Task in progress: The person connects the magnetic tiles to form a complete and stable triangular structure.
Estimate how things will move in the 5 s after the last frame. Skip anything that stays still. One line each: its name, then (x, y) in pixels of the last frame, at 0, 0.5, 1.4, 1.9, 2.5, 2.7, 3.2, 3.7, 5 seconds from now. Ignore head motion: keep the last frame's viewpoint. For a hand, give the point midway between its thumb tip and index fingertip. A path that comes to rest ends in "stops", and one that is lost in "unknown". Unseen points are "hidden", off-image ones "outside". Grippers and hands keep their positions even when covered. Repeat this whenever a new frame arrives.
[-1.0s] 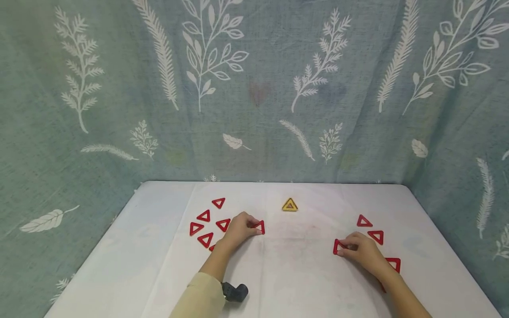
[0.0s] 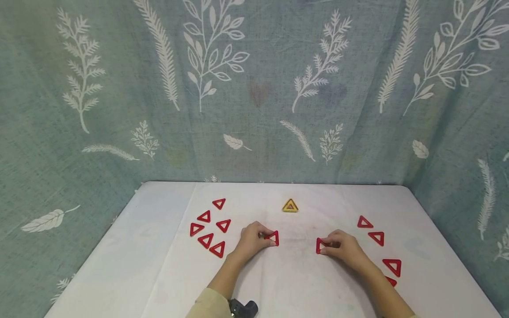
red triangular magnetic tile with yellow back: (274, 238) (281, 243) (288, 251) (289, 255) (289, 262) stops
red triangular magnetic tile with yellow back: (321, 246) (313, 247) (303, 250) (301, 254) (301, 262) stops
left hand: (265, 238) (272, 243) (279, 249) (279, 254) (279, 261) (279, 261) (278, 259) (260, 252) (210, 246)
right hand: (310, 244) (302, 245) (291, 248) (289, 253) (289, 261) stops

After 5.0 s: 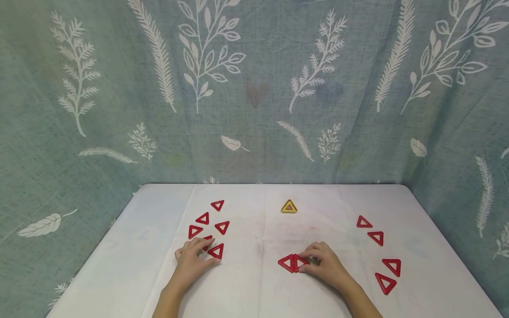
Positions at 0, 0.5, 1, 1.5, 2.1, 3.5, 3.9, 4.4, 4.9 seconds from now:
red triangular magnetic tile with yellow back: (216, 252) (219, 254) (224, 257) (231, 261) (243, 266) (275, 273) (280, 272) stops
left hand: (209, 248) (212, 254) (216, 257) (223, 262) (235, 267) (265, 274) (269, 274) (269, 274) (262, 261)

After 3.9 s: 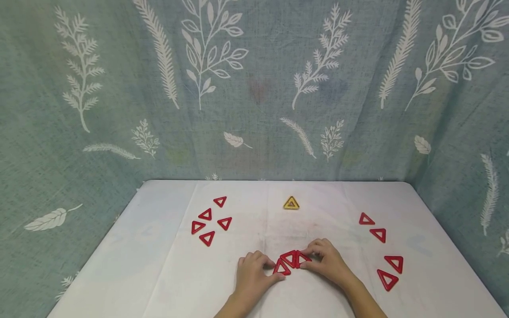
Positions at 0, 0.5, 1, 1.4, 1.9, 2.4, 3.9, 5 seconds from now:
red triangular magnetic tile with yellow back: (225, 223) (225, 223) (225, 223) (225, 223) (225, 223) (225, 223) (235, 224) (257, 229)
left hand: (271, 270) (271, 270) (264, 257) (253, 243) (233, 231) (215, 221) (223, 224) (245, 228)

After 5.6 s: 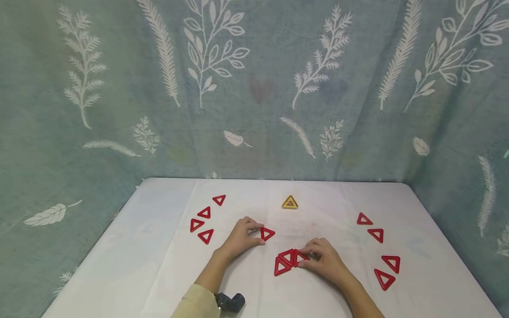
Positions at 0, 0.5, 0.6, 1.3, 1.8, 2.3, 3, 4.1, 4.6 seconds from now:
red triangular magnetic tile with yellow back: (281, 267) (281, 267) (281, 267) (281, 267) (281, 267) (285, 272) (288, 273) stops
red triangular magnetic tile with yellow back: (266, 234) (276, 241) (276, 242) (282, 248) (282, 248) (281, 250) stops
left hand: (256, 234) (265, 240) (265, 241) (270, 247) (270, 246) (268, 249) (267, 251) stops

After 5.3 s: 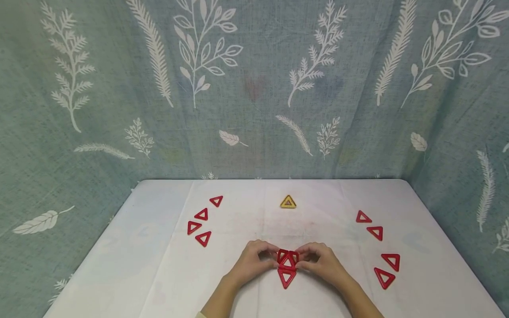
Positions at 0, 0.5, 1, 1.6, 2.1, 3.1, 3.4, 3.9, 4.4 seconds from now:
red triangular magnetic tile with yellow back: (287, 263) (288, 262) (286, 263) (284, 260) (285, 259) (288, 258) (288, 258) (287, 247) (287, 239)
red triangular magnetic tile with yellow back: (293, 258) (293, 258) (293, 259) (291, 257) (291, 259) (289, 258) (289, 257) (288, 247) (288, 238)
red triangular magnetic tile with yellow back: (286, 277) (286, 277) (282, 270) (276, 259) (277, 257) (285, 254) (284, 255) (284, 244) (284, 236)
red triangular magnetic tile with yellow back: (282, 255) (285, 256) (286, 258) (285, 253) (286, 254) (289, 253) (289, 253) (288, 243) (288, 236)
left hand: (271, 257) (273, 259) (275, 263) (266, 258) (261, 257) (275, 255) (274, 257) (273, 248) (273, 239)
right hand: (286, 258) (285, 260) (286, 253) (285, 255) (285, 258) (286, 259) (285, 259) (284, 250) (284, 241)

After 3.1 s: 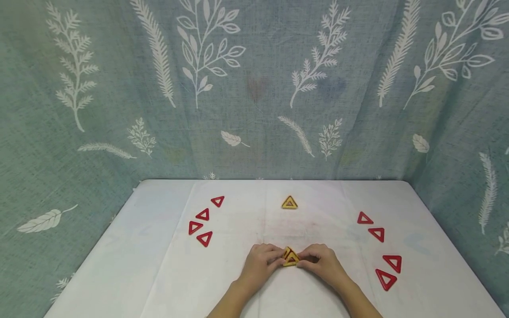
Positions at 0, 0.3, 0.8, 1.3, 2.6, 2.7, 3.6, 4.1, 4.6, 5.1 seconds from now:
red triangular magnetic tile with yellow back: (289, 259) (289, 259) (289, 248) (289, 240) (290, 217) stops
red triangular magnetic tile with yellow back: (291, 259) (291, 258) (290, 247) (290, 239) (290, 216) stops
red triangular magnetic tile with yellow back: (286, 254) (285, 255) (286, 245) (286, 237) (287, 214) stops
red triangular magnetic tile with yellow back: (290, 254) (290, 254) (290, 244) (290, 236) (290, 214) stops
left hand: (276, 256) (276, 258) (274, 248) (275, 239) (275, 216) (275, 216) (267, 221) (253, 226) (230, 227) (208, 227)
right hand: (287, 260) (286, 260) (286, 250) (286, 242) (286, 218) (286, 217) (288, 224) (301, 229) (325, 238) (353, 250)

